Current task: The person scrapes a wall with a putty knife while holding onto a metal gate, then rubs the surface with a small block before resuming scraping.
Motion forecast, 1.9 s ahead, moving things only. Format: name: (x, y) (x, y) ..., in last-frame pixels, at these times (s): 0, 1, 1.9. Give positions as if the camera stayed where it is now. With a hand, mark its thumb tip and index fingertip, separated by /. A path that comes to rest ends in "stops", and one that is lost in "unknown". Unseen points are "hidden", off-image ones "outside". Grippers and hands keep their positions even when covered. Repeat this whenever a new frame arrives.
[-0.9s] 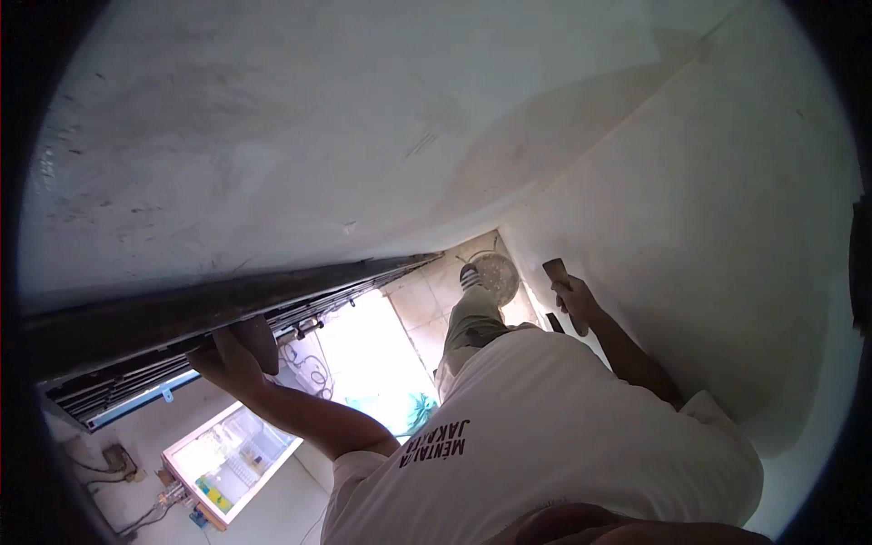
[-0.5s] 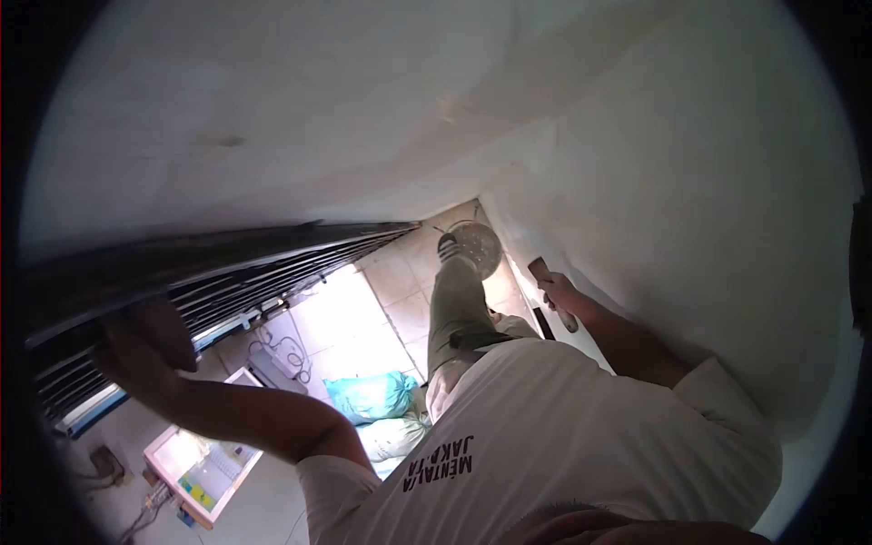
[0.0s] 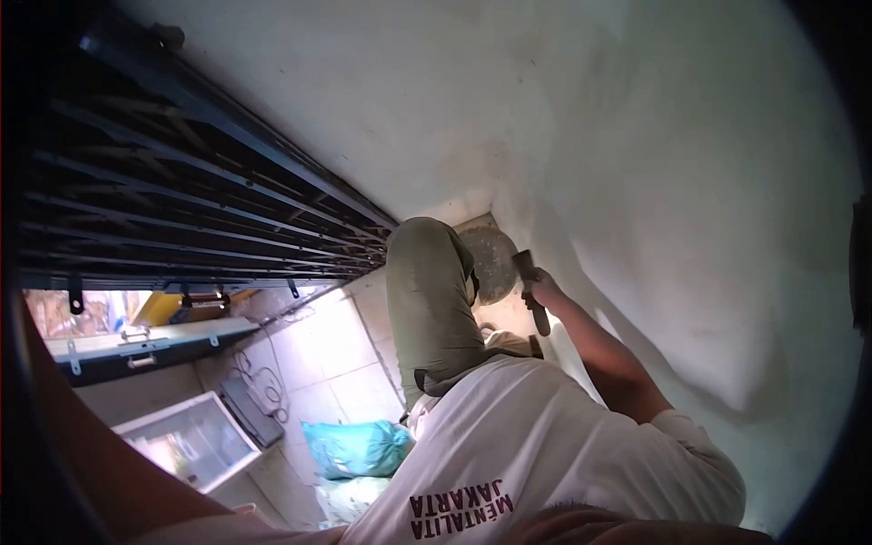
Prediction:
putty knife: (530, 283) (438, 256) (427, 195)
small brown sanding pad: (72, 269) (301, 361) (239, 184)
right hand: (531, 288)/(527, 284) (437, 275)/(437, 275) (419, 193)/(419, 211)

